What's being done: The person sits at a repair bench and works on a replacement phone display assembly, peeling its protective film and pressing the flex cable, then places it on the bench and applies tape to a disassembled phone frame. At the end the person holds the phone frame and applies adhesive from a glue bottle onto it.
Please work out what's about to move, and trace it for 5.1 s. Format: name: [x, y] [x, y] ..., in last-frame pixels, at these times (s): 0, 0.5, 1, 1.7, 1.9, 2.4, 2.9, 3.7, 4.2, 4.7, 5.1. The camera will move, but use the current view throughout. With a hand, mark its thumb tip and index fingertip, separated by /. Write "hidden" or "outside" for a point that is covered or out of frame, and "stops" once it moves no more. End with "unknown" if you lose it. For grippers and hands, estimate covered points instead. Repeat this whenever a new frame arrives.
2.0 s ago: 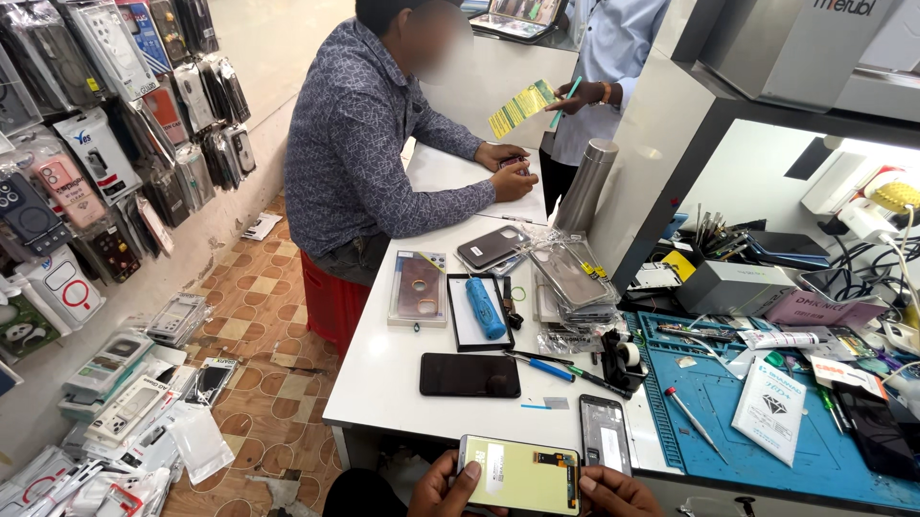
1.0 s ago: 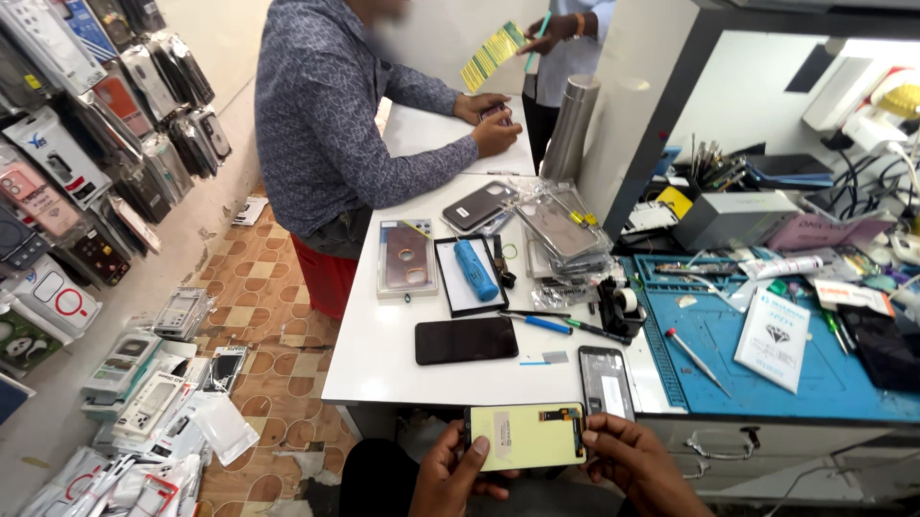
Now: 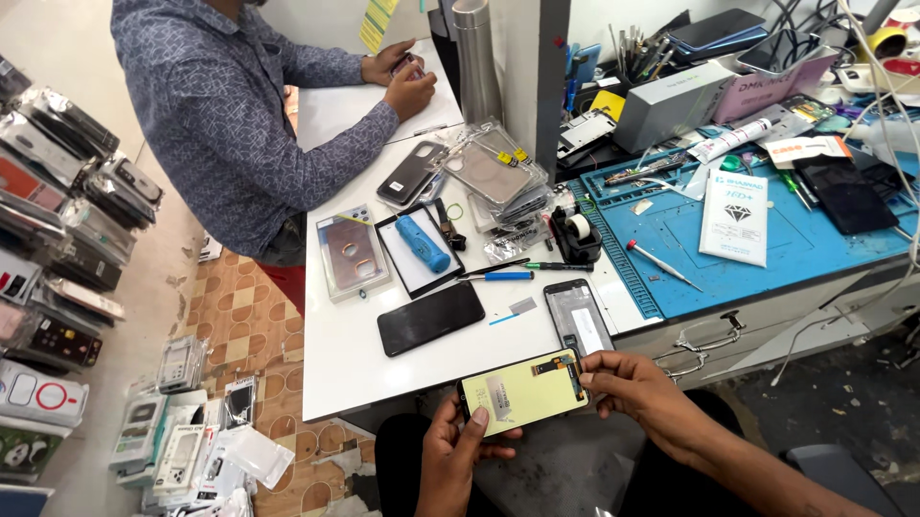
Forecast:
yellow-backed phone display assembly: [523, 392] [542, 388] [540, 387] [540, 387] [540, 386] [540, 386] [534, 387] [530, 407] [540, 414] [539, 376] [522, 347]
left hand: [480, 405]/[485, 391] [496, 397]/[501, 387] [489, 391]/[501, 387] [484, 389]/[499, 386] [483, 388]/[500, 386] [483, 389]/[498, 385] [472, 383]/[487, 380] [492, 390]/[494, 379] [503, 396]/[506, 384] [493, 401]/[501, 392] [447, 348]/[421, 312]
right hand: [585, 377]/[575, 378] [606, 377]/[593, 378] [606, 376]/[591, 379] [608, 371]/[590, 382] [608, 368]/[589, 383] [602, 376]/[590, 384] [598, 382]/[587, 392] [583, 447]/[565, 444] [583, 463]/[568, 454] [566, 417]/[562, 423] [549, 380]/[546, 386]

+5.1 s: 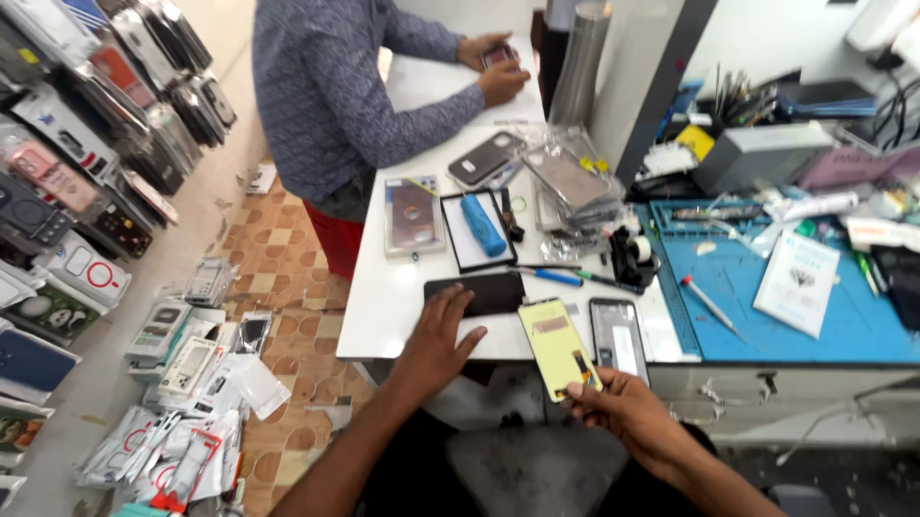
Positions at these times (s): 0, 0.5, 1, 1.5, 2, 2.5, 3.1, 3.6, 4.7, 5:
yellow-backed phone display assembly: [559, 349] [565, 356] [512, 354] [489, 346] [488, 337] stops
black smartphone: [476, 294] [460, 309] [401, 314] [396, 319] [393, 320] [391, 327] stops
black tape dispenser: [634, 260] [634, 260] [634, 260] [634, 260] [634, 260] [634, 260] [634, 260] [630, 249] [687, 324] [669, 321]
left hand: [483, 331]/[467, 291] [460, 336]/[437, 295] [412, 338]/[381, 305] [421, 349]/[374, 312] [441, 379]/[411, 332] [458, 396]/[445, 348] [464, 385]/[461, 349] [442, 382]/[436, 351] [451, 384]/[444, 351] [443, 388]/[439, 354]
right hand: [573, 388]/[567, 394] [575, 392]/[569, 394] [519, 389]/[517, 394] [492, 379]/[492, 385] [491, 365]/[490, 376] [598, 401]/[617, 375] [643, 369]/[652, 341] [609, 259]/[647, 257] [729, 326]/[678, 301] [705, 308]/[654, 296]

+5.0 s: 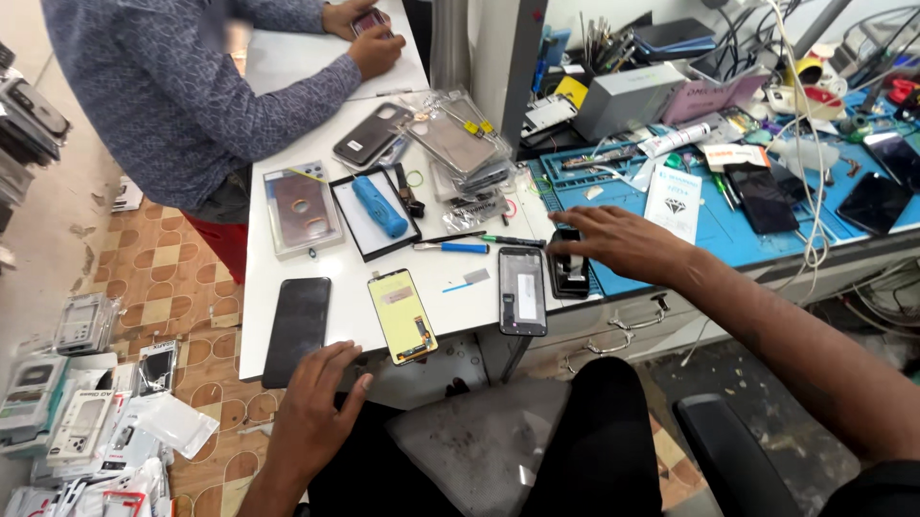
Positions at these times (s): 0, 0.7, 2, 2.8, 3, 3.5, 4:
left hand: [366, 380]/[355, 347] [564, 294]/[576, 255] [584, 292]/[576, 236] [582, 301]/[589, 236] [581, 300]/[582, 236] [580, 297]/[565, 224] [579, 297]/[566, 225]
right hand: [599, 247]/[554, 245] [584, 264]/[587, 280] [573, 249]/[583, 238] [585, 252]/[582, 276] [583, 254]/[581, 277] [581, 258]/[582, 271] [581, 262]/[601, 269]

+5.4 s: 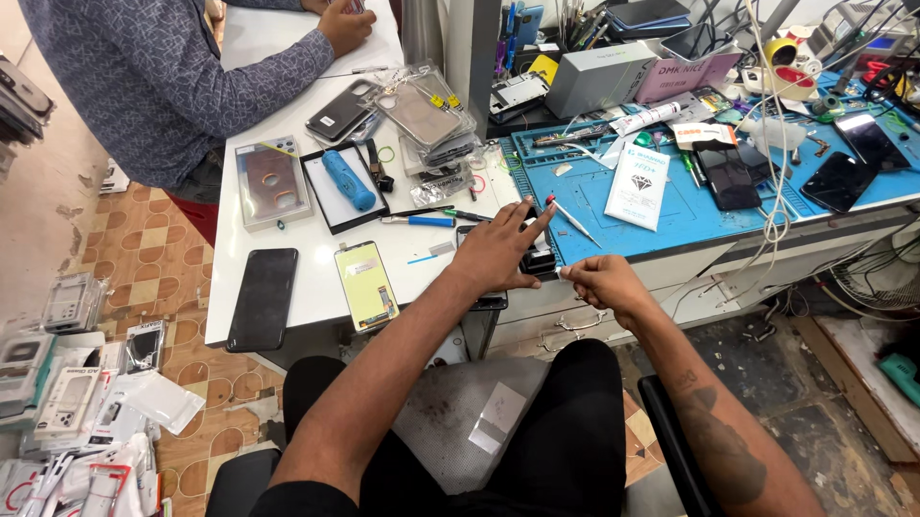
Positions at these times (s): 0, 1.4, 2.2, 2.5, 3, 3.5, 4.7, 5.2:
left hand: [538, 292]/[553, 206] [533, 289]/[547, 203] [543, 280]/[542, 196] [543, 280]/[540, 196] [545, 282]/[543, 200] [534, 260]/[543, 221] [515, 220]/[540, 219] [516, 226]/[545, 222]
right hand: [563, 270]/[569, 282] [553, 227]/[553, 244] [545, 239]/[552, 248] [550, 251]/[557, 265] [556, 263]/[563, 276] [562, 234]/[557, 245] [548, 253]/[557, 270] [548, 257]/[555, 272]

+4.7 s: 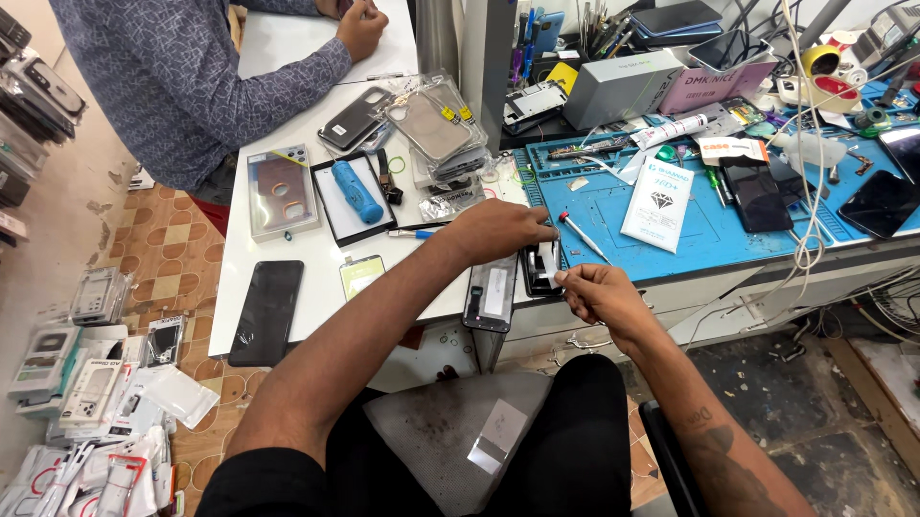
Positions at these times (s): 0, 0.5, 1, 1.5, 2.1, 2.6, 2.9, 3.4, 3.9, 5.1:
left hand: [527, 237]/[553, 237] [528, 244]/[558, 240] [534, 251]/[558, 229] [543, 263]/[547, 227] [540, 258]/[549, 225] [533, 245]/[551, 235] [528, 235]/[547, 236] [526, 287]/[551, 229] [524, 259]/[550, 227] [536, 259]/[552, 232]

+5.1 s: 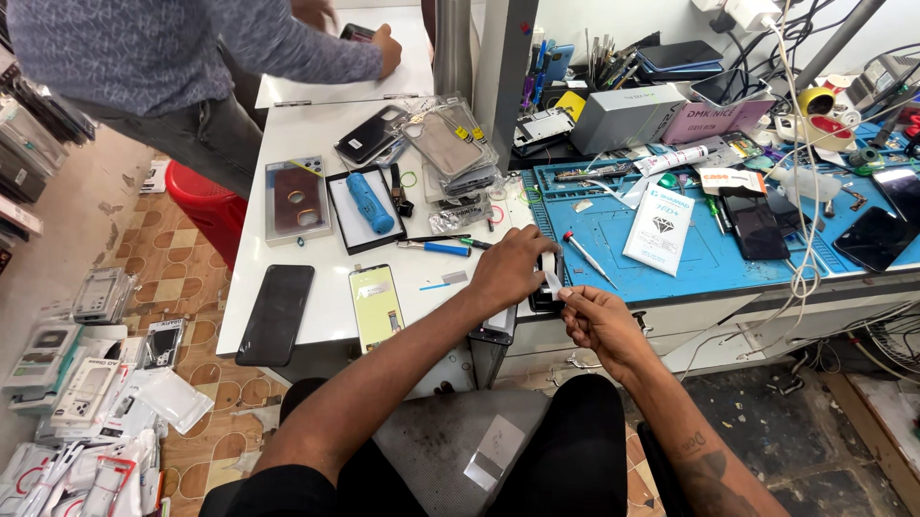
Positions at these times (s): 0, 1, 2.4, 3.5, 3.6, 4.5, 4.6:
small piece of tape: hidden hidden [553, 305] [551, 311] [544, 319] [396, 379] [395, 381]
left hand: [540, 276]/[556, 251] [539, 311]/[545, 240] [535, 315]/[544, 238] [535, 289]/[543, 232] [531, 283]/[534, 251] [394, 412]/[370, 350] [406, 419]/[390, 365]
right hand: [564, 292]/[564, 303] [561, 305]/[565, 318] [560, 312]/[562, 324] [560, 314]/[562, 329] [556, 321]/[555, 333] [409, 414]/[416, 360] [409, 418]/[412, 363]

